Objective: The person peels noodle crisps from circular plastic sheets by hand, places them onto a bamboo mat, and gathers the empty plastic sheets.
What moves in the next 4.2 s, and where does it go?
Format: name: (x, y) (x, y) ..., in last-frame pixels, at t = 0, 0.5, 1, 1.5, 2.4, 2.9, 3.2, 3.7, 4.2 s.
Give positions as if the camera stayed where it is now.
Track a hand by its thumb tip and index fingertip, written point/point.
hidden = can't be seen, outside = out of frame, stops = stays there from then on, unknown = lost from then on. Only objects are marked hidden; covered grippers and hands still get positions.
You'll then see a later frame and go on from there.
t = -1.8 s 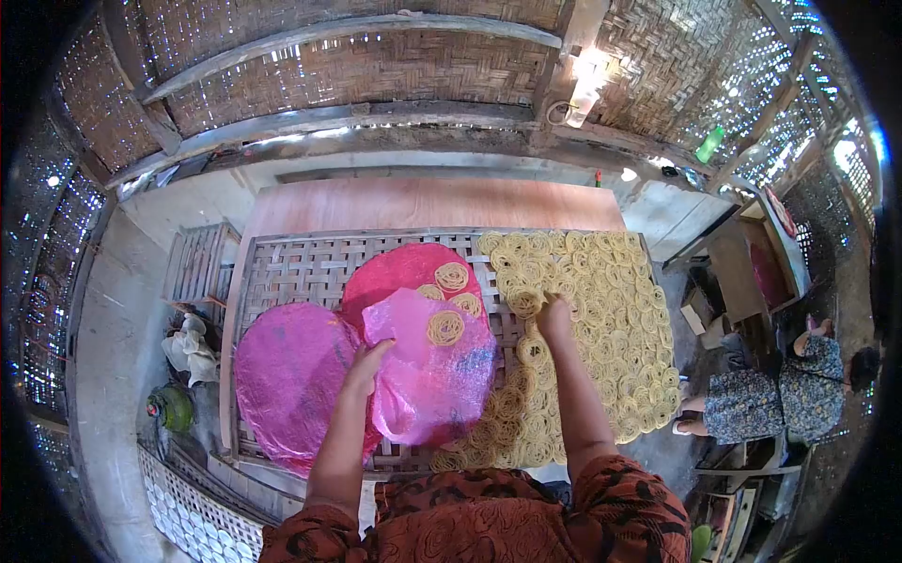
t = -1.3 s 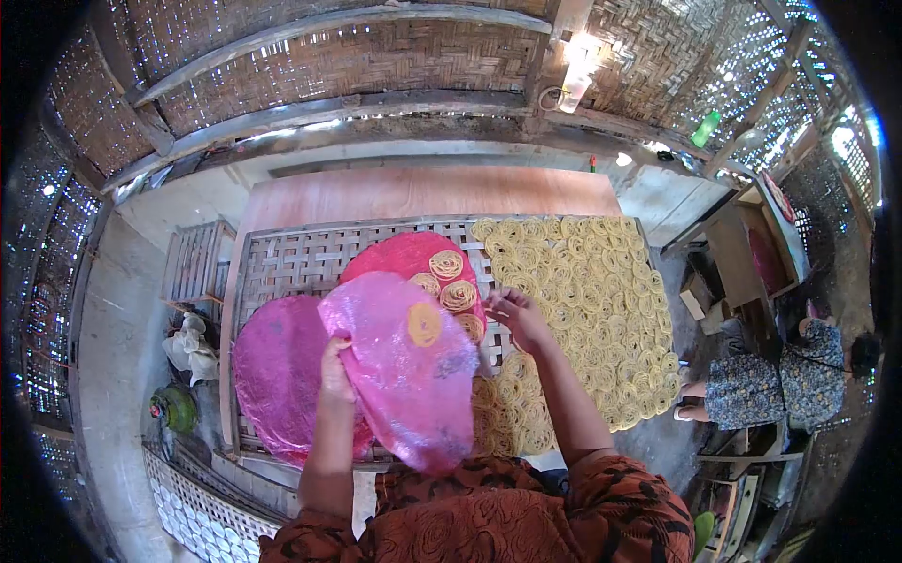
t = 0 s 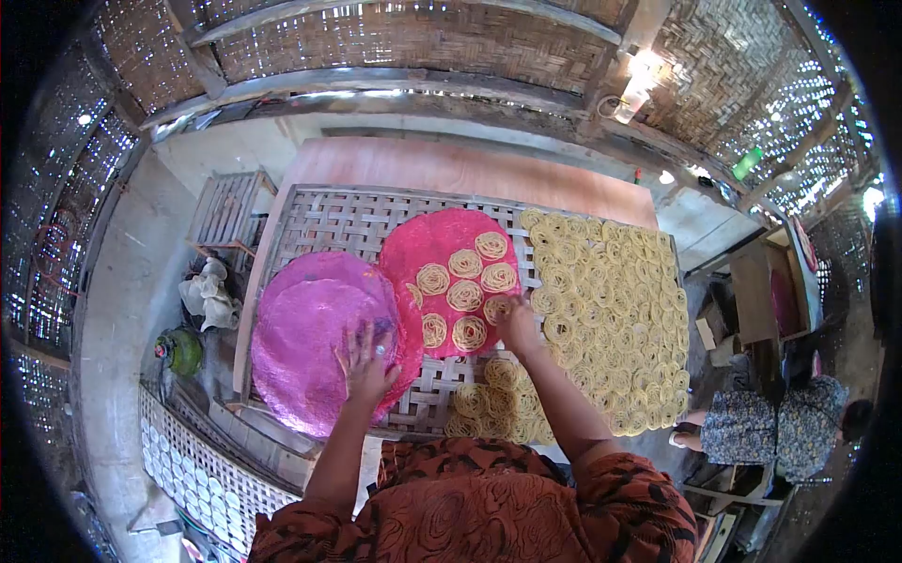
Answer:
light pink plastic sheet: (324, 338) (303, 334) (288, 344) stops
bright pink plastic sheet: (448, 281) (446, 280) (479, 258) (393, 309) stops
round noodle crisp: (490, 245) (490, 245) (467, 256) (438, 269) (443, 276) stops
round noodle crisp: (465, 263) (465, 263) (440, 275) (410, 289) stops
round noodle crisp: (433, 279) (433, 279) (404, 291) (373, 305) stops
round noodle crisp: (413, 296) (413, 296) (378, 311) (345, 326) stops
round noodle crisp: (498, 277) (498, 277) (474, 289) (443, 304) (446, 311) (446, 311) (446, 311) (444, 313) (493, 349)
round noodle crisp: (465, 296) (465, 296) (437, 309) (405, 324) stops
round noodle crisp: (498, 310) (498, 310) (493, 243) (447, 340) (471, 359) (472, 375) stops
round noodle crisp: (469, 332) (469, 332) (453, 294) (406, 363) (406, 369) (406, 369) (411, 368) (413, 369) (439, 368)
round noodle crisp: (433, 329) (433, 329) (398, 344) (366, 358) (372, 365) (496, 356) (517, 356) hidden hidden
left hand: (396, 367)/(379, 333) (381, 327)/(349, 298) (421, 296)/(442, 286) (339, 355)/(314, 341) (376, 362)/(370, 352) (460, 362)/(459, 349) (401, 366)/(392, 349) (413, 365)/(406, 357) (440, 360)/(438, 357)
right hand: (499, 313)/(508, 294) (504, 306)/(511, 305) (507, 227)/(513, 228) (477, 316)/(479, 314) (476, 361)/(474, 353) (498, 356)/(491, 352) (521, 367)/(508, 352) (449, 307)/(451, 298) (507, 358)/(498, 351)

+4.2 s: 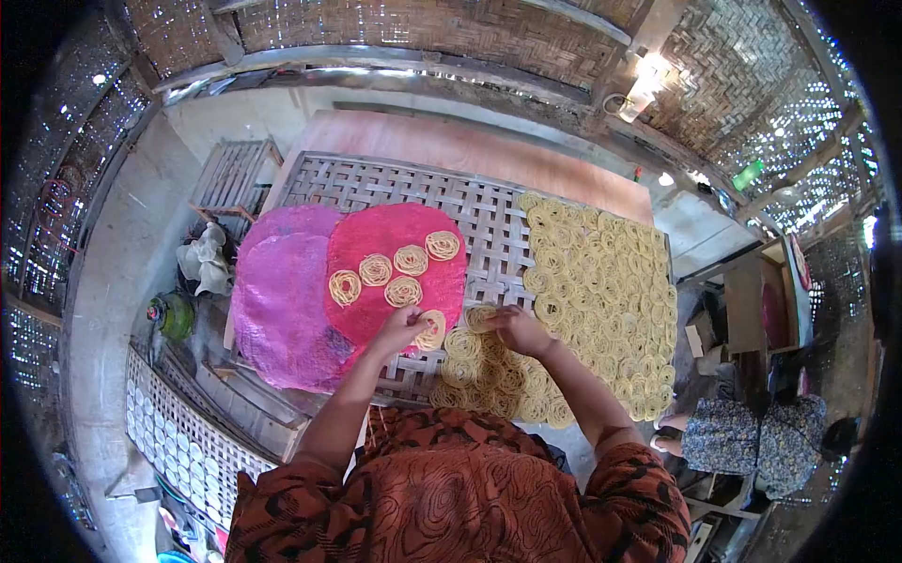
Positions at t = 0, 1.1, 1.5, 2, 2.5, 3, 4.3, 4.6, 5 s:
round noodle crisp: (443, 245) (443, 245) (443, 245) (443, 245) (443, 245) (448, 246) (497, 257) (501, 246) (407, 233)
round noodle crisp: (410, 260) (410, 260) (410, 260) (410, 260) (412, 260) (481, 293) (536, 269) (538, 269) (553, 255)
round noodle crisp: (375, 269) (375, 269) (375, 268) (448, 273) (517, 278) hidden hidden hidden hidden
round noodle crisp: (403, 291) (406, 292) (494, 280) hidden hidden hidden hidden hidden hidden
left hand: (431, 323)/(429, 320) (391, 287)/(390, 284) (379, 278)/(367, 260) (426, 276)/(423, 273) (401, 260)/(394, 247) (477, 299)/(473, 292) (491, 260)/(483, 249) (500, 251)/(492, 242) (408, 234)/(404, 226)
right hand: (496, 328)/(489, 322) (439, 308)/(432, 308) (497, 287)/(501, 285) (490, 291)/(489, 291) (525, 275)/(522, 269) (486, 288)/(481, 288) (538, 258)/(535, 263) (541, 257)/(542, 260) (553, 245)/(551, 246)

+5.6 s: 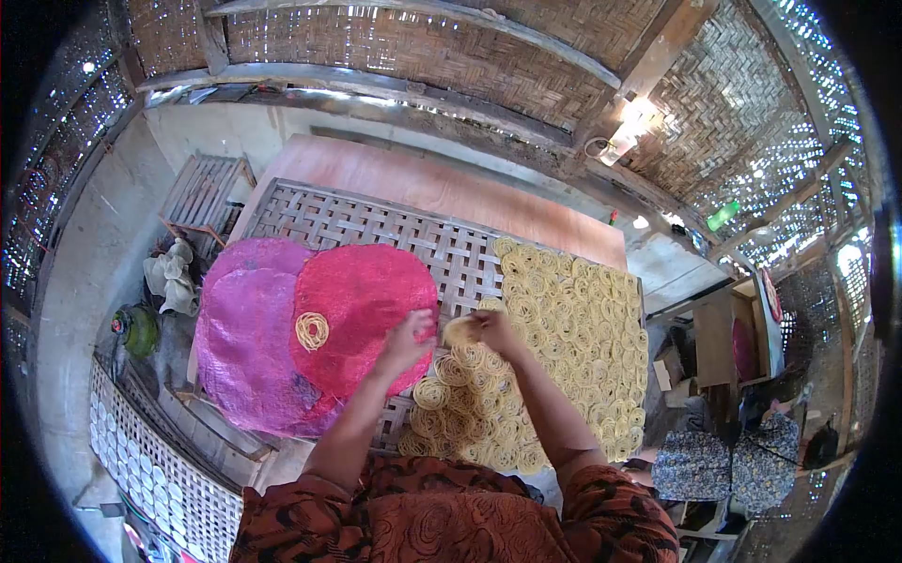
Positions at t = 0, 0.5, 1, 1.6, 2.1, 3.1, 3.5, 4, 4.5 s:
bright pink plastic sheet: (365, 321) (365, 321) (367, 321) (368, 321) (367, 321) (368, 321) (388, 295) (362, 318) (362, 318)
round noodle crisp: (461, 332) (493, 286) (492, 286) (491, 285) (491, 285) (491, 285) (491, 285) hidden hidden
round noodle crisp: (311, 331) (311, 331) (315, 325) (315, 325) (316, 321) (316, 324) (406, 307) (508, 263) hidden
left hand: (435, 340)/(428, 315) (300, 338)/(291, 330) (303, 320)/(300, 318) (300, 325)/(298, 320) (297, 320)/(297, 317) (298, 322)/(301, 320) (392, 314)/(391, 312) (228, 301)/(250, 289) (383, 382)/(376, 363)
right hand: (465, 329)/(464, 324) (504, 290)/(502, 290) (483, 299)/(481, 295) (499, 294)/(502, 288) (495, 299)/(498, 292) (498, 300)/(498, 292) (404, 314)/(401, 306) (508, 262)/(504, 262) (439, 326)/(433, 321)

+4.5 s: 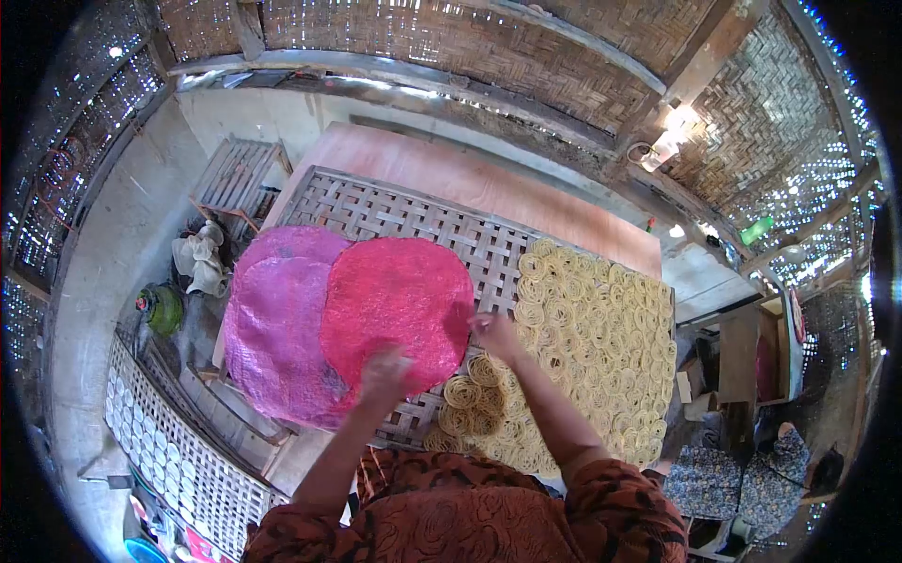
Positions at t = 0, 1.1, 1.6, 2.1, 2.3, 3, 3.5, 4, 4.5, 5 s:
bright pink plastic sheet: (397, 314) (285, 279) (263, 312) (239, 327) stops
bright pink plastic sheet: (378, 328) (378, 328) (378, 328) (378, 328) (391, 326) (342, 337) (336, 348) (328, 361) (324, 370) (312, 366)
round noodle crisp: hidden (442, 333) (442, 321) (510, 343) (494, 362) (413, 432) (402, 436) (406, 444) stops
round noodle crisp: (361, 356) (361, 356) (361, 356) (361, 356) (371, 355) (308, 359) (307, 368) (316, 371) (310, 387) (407, 385)
round noodle crisp: hidden (384, 394) (384, 394) (384, 394) (397, 385) (333, 391) (334, 399) (336, 413) (340, 419) (315, 409)
round noodle crisp: hidden (389, 358) (389, 358) (389, 358) (399, 349) (333, 363) (321, 380) (303, 412) (293, 438) (263, 441)
round noodle crisp: hidden (419, 386) (419, 386) (419, 386) (432, 375) (366, 390) (362, 400) (357, 418) (353, 438) (330, 434)
round noodle crisp: hidden (435, 297) (435, 297) (435, 297) (438, 294) (387, 311) (374, 320) (361, 337) (358, 349) (345, 355)
round noodle crisp: hidden (400, 316) (400, 316) (400, 316) (408, 311) (353, 322) (344, 333) (330, 352) (328, 365) (313, 365)
round noodle crisp: hidden (403, 273) (403, 273) (403, 273) (406, 271) (360, 281) (347, 292) (331, 308) (327, 320) (321, 320)
round noodle crisp: (377, 259) (377, 259) (377, 259) (377, 259) (382, 259) (334, 268) (323, 277) (308, 293) (300, 308) (294, 304)
round noodle crisp: (372, 292) (372, 292) (372, 292) (372, 292) (377, 293) (324, 302) (315, 311) (303, 329) (298, 344) (286, 339)
round noodle crisp: (347, 320) (347, 320) (347, 320) (347, 320) (355, 319) (299, 322) (296, 329) (300, 334) (293, 351) (276, 339)
left hand: (417, 379)/(410, 360) (232, 323)/(238, 317) (220, 362)/(223, 363) (308, 359)/(308, 350) (348, 346)/(342, 340) (288, 349)/(289, 345) (292, 365)/(292, 361) (305, 373)/(308, 371) (297, 384)/(299, 382) (269, 371)/(270, 365)
right hand: (476, 326)/(471, 321) (426, 378)/(428, 364) (444, 327)/(446, 317) (522, 333)/(520, 327) (516, 354)/(511, 346) (427, 426)/(421, 422) (417, 438)/(416, 429) (342, 396)/(348, 386) (348, 383)/(348, 380) (404, 396)/(408, 394)

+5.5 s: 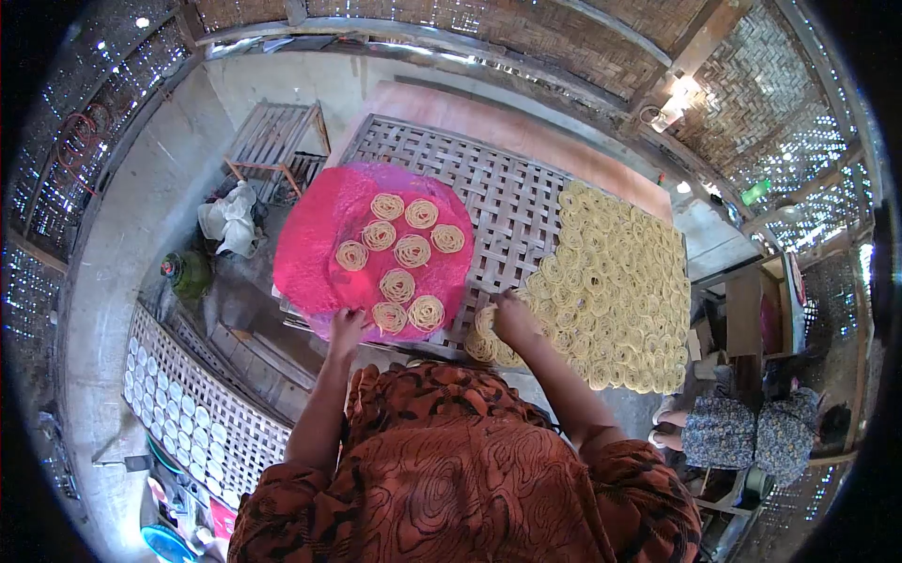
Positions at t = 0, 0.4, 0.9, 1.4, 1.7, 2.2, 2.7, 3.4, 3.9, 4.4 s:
round noodle crisp: (389, 317) (417, 291) (492, 287) (501, 285) (496, 297) hidden hidden hidden hidden hidden
round noodle crisp: (397, 286) (397, 286) (397, 286) (425, 278) (423, 280) (413, 234) (521, 268) (519, 278) hidden hidden
round noodle crisp: (426, 312) (426, 312) (426, 312) (426, 312) (426, 312) (426, 312) (426, 312) (430, 319) (423, 300) (465, 281)
left hand: (364, 308)/(363, 305) (388, 304)/(390, 294) (355, 303)/(350, 298) (424, 295)/(431, 291) (424, 287)/(421, 283) (416, 234)/(416, 232) (453, 300)/(452, 281) (417, 296)/(422, 292) (409, 291)/(414, 290) (411, 292)/(415, 290)
right hand: (490, 312)/(490, 303) (428, 293)/(425, 294) (504, 281)/(502, 278) (510, 280)/(509, 276) (507, 292)/(505, 289) (437, 305)/(434, 296) (511, 264)/(511, 264) (421, 330)/(431, 317) (413, 326)/(412, 311) (475, 288)/(476, 286)

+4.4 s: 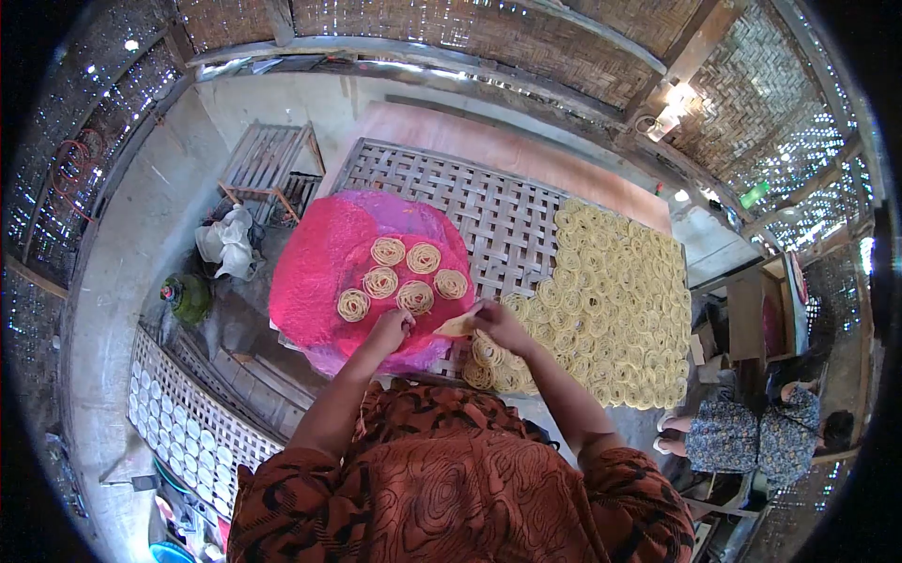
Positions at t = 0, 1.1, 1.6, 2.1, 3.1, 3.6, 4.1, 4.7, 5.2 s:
bright pink plastic sheet: (403, 303) (402, 306) (405, 305) (413, 313) (418, 291) (400, 296) (436, 279) (421, 281) (448, 271)
round noodle crisp: (451, 284) (462, 288) (523, 285) hidden hidden hidden hidden hidden hidden
round noodle crisp: (414, 297) (416, 303) (420, 309) (448, 299) hidden hidden hidden hidden hidden
round noodle crisp: (423, 258) (424, 264) (429, 270) (441, 274) (445, 240) (535, 254) (520, 256) hidden hidden
round noodle crisp: (388, 251) (390, 252) (393, 260) (406, 264) (401, 255) (399, 250) (474, 253) (559, 258) hidden
round noodle crisp: (381, 281) (377, 281) (380, 288) (392, 289) (422, 293) (373, 290) hidden hidden hidden
round noodle crisp: (354, 304) (349, 302) (351, 307) (358, 308) (391, 316) (358, 322) (440, 305) (404, 304) (436, 289)
left hand: (407, 325)/(411, 322) (418, 293)/(408, 285) (417, 308)/(415, 302) (415, 301)/(414, 290) (420, 270)/(423, 250) (353, 283)/(354, 279) (423, 262)/(428, 254) (385, 257)/(379, 242) (428, 232)/(431, 227)
right hand: (470, 322)/(471, 320) (474, 284)/(474, 279) (515, 299)/(517, 288) (464, 300)/(459, 297) (433, 252)/(440, 252) (537, 248)/(533, 247) (450, 258)/(450, 261) (562, 253)/(558, 256) (503, 235)/(510, 236)

